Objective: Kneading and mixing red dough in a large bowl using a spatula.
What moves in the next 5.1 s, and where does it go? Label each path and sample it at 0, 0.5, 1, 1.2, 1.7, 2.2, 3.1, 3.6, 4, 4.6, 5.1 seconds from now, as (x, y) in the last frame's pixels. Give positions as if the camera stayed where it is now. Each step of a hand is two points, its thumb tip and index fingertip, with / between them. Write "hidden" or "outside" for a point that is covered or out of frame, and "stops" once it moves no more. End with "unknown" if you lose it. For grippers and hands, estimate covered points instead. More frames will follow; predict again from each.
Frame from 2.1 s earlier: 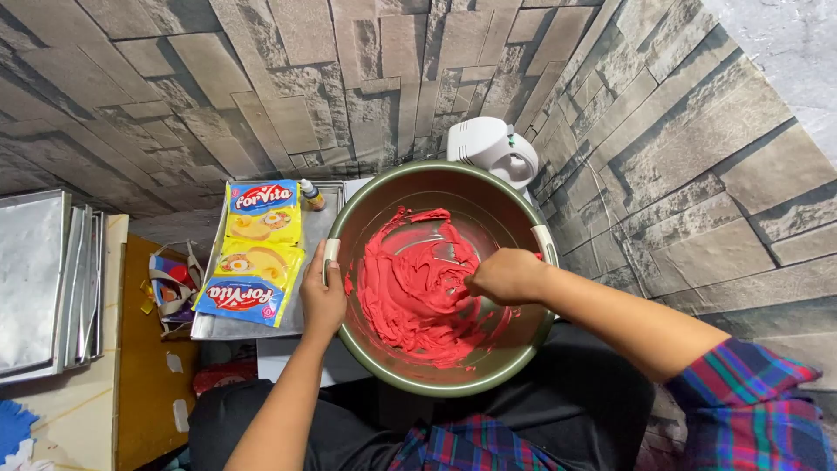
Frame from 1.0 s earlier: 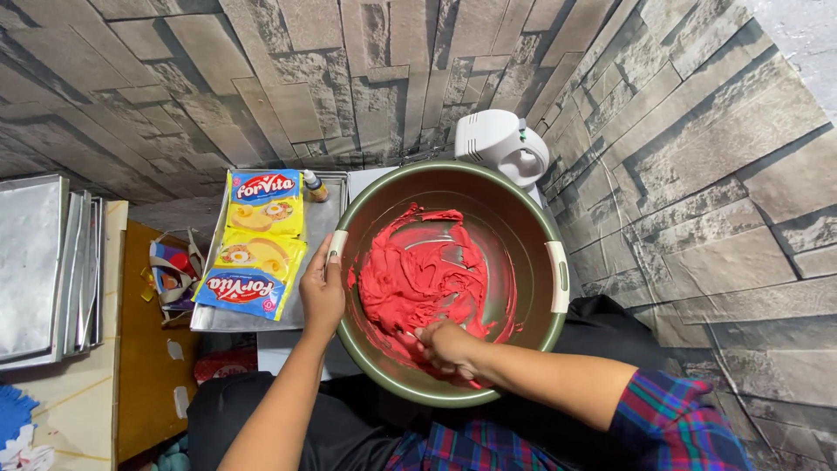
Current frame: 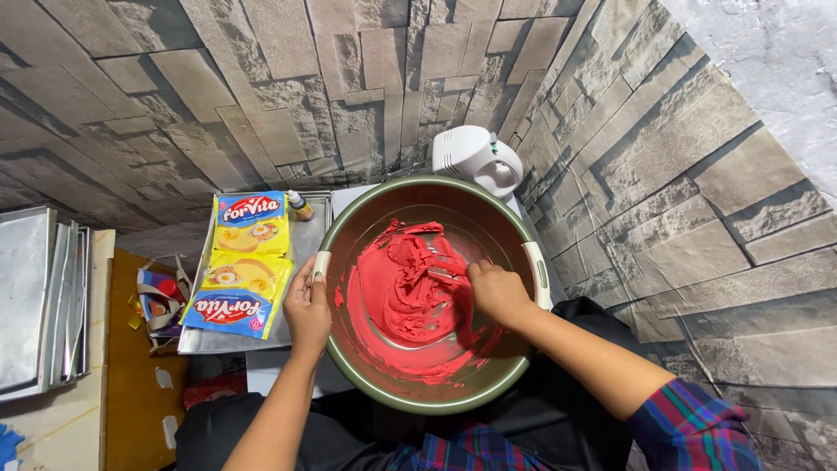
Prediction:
red spatula: (450, 277) (442, 325) (495, 278) (486, 271) (447, 248) (452, 268) (432, 329) (412, 309) (430, 276) (457, 273) (433, 333)
right hand: (478, 279)/(478, 278) (466, 360)/(476, 337) (530, 275)/(536, 277) (525, 271)/(530, 277) (470, 251)/(466, 250) (477, 284)/(475, 284) (440, 338)/(447, 343) (418, 311)/(424, 318) (437, 285)/(444, 295) (469, 296)/(470, 292) (451, 368)/(453, 347)

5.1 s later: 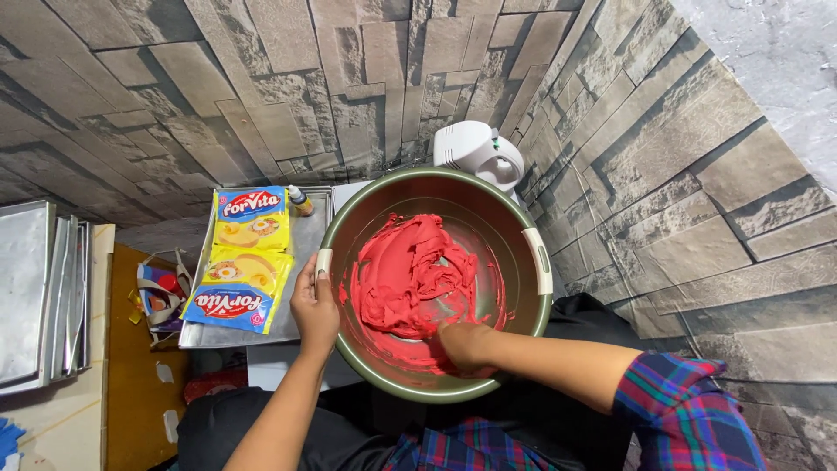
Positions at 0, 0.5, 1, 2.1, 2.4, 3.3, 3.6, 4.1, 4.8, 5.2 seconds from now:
red spatula: (433, 330) (482, 295) (472, 243) (417, 260) (432, 267) (405, 255) (406, 273) (416, 283) (453, 277) (460, 262)
red dough: (409, 276) (411, 278) (409, 272) (392, 286) (398, 291) (402, 287) (398, 283) (404, 282) (411, 281) (410, 279)
left hand: (321, 276)/(314, 254) (320, 274)/(313, 252) (333, 286)/(319, 255) (315, 262)/(296, 235) (324, 325)/(306, 307) (334, 232)/(337, 216) (345, 221)/(346, 203) (309, 259)/(313, 248) (317, 252)/(316, 232) (317, 254)/(318, 239)
right hand: (451, 364)/(453, 343) (516, 313)/(512, 296) (479, 259)/(493, 254) (436, 264)/(433, 261) (458, 274)/(453, 272) (428, 252)/(425, 252) (429, 275)/(423, 272) (440, 287)/(434, 285) (474, 289)/(467, 285) (481, 277)/(478, 277)

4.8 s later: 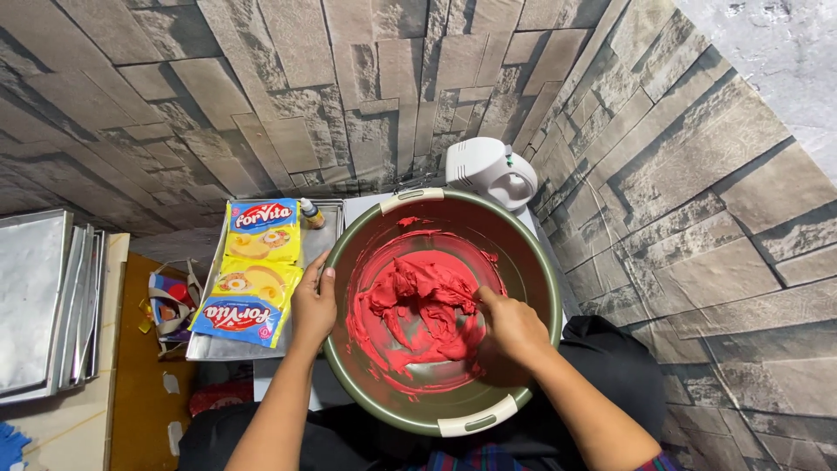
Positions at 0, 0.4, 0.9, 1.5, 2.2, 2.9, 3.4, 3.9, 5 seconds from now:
red spatula: (464, 296) (472, 281) (474, 258) (444, 255) (456, 280) (442, 258) (452, 272) (473, 269) (405, 289)
red dough: (421, 300) (421, 297) (421, 292) (416, 284) (415, 293) (413, 288) (414, 288) (418, 288) (408, 293)
right hand: (486, 309)/(479, 305) (493, 297)/(490, 297) (498, 295)/(495, 281) (477, 272)/(465, 265) (487, 297)/(471, 292) (471, 296)/(463, 277) (486, 299)/(473, 289) (496, 292)/(489, 282) (439, 292)/(431, 289)

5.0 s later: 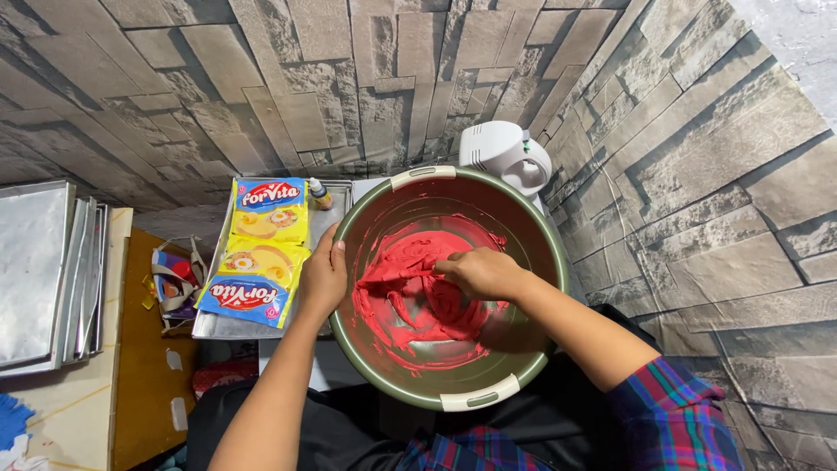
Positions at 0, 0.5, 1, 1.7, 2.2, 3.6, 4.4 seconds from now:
red spatula: (416, 273) (472, 289) (456, 295) (486, 291) (463, 272) (412, 264) (423, 277)
red dough: (418, 277) (427, 283) (428, 272) (427, 286) (420, 279) (448, 302) (448, 302)
left hand: (337, 243)/(339, 224) (339, 243)/(339, 224) (337, 240)/(337, 224) (336, 240)/(337, 224) (337, 242)/(337, 225) (413, 282)/(419, 267) (429, 286)/(429, 278)
right hand: (450, 277)/(441, 274) (508, 295)/(500, 290) (467, 306)/(468, 297) (520, 285)/(527, 292) (483, 289)/(484, 283) (442, 247)/(440, 267) (511, 235)/(515, 208)

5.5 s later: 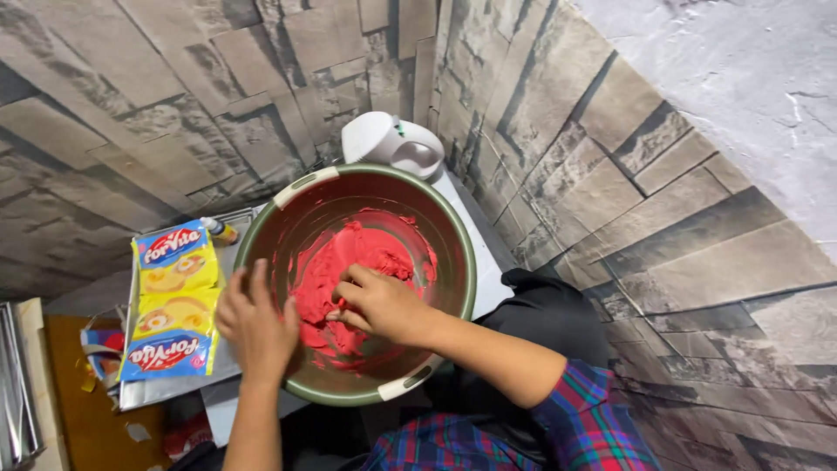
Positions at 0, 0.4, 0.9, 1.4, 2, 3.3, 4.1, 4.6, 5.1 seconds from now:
large green plastic bowl: (354, 284) (370, 358) (395, 284) (384, 232) (385, 239) stops
red spatula: (343, 302) (356, 334) (406, 260) (423, 223) (422, 214) (381, 238) (363, 232) (387, 240) (392, 234)
red dough: (347, 275) (359, 366) (382, 286) (372, 244) (364, 236) stops
left hand: (291, 303)/(261, 261) (268, 371)/(241, 337) (296, 283)/(266, 253) (287, 246)/(252, 223) (390, 341)/(406, 332) (378, 249)/(386, 229) (371, 240)/(377, 226) (382, 261)/(392, 244) (381, 398)/(395, 394)
right hand: (338, 316)/(345, 304) (344, 355)/(358, 331) (398, 268)/(401, 257) (413, 233)/(414, 222) (413, 222)/(416, 213) (397, 232)/(383, 204) (410, 216)/(403, 205) (383, 250)/(379, 220) (404, 223)/(396, 217)

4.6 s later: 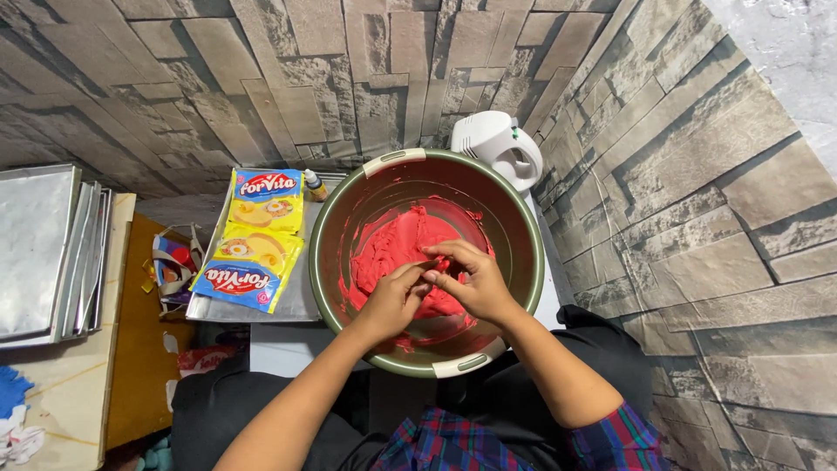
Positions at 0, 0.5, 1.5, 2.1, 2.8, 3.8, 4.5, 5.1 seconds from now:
red spatula: (433, 267) (442, 262) (422, 304) (413, 355) stops
white tissue: hidden hidden hidden (351, 342) (432, 261) (535, 210) (538, 209) (532, 214)
left hand: (421, 287)/(433, 271) (395, 428)/(409, 425) (417, 434)/(403, 421) (348, 317)/(340, 326) (416, 279)/(436, 250) (373, 242)/(427, 226) (297, 223)/(304, 200) (309, 229)/(315, 208)
right hand: (427, 276)/(427, 246) (450, 252)/(443, 245) (423, 320)/(420, 313) (422, 334)/(400, 317) (426, 275)/(421, 279) (535, 209)/(526, 213) (547, 201)/(551, 202) (539, 215)/(539, 210)

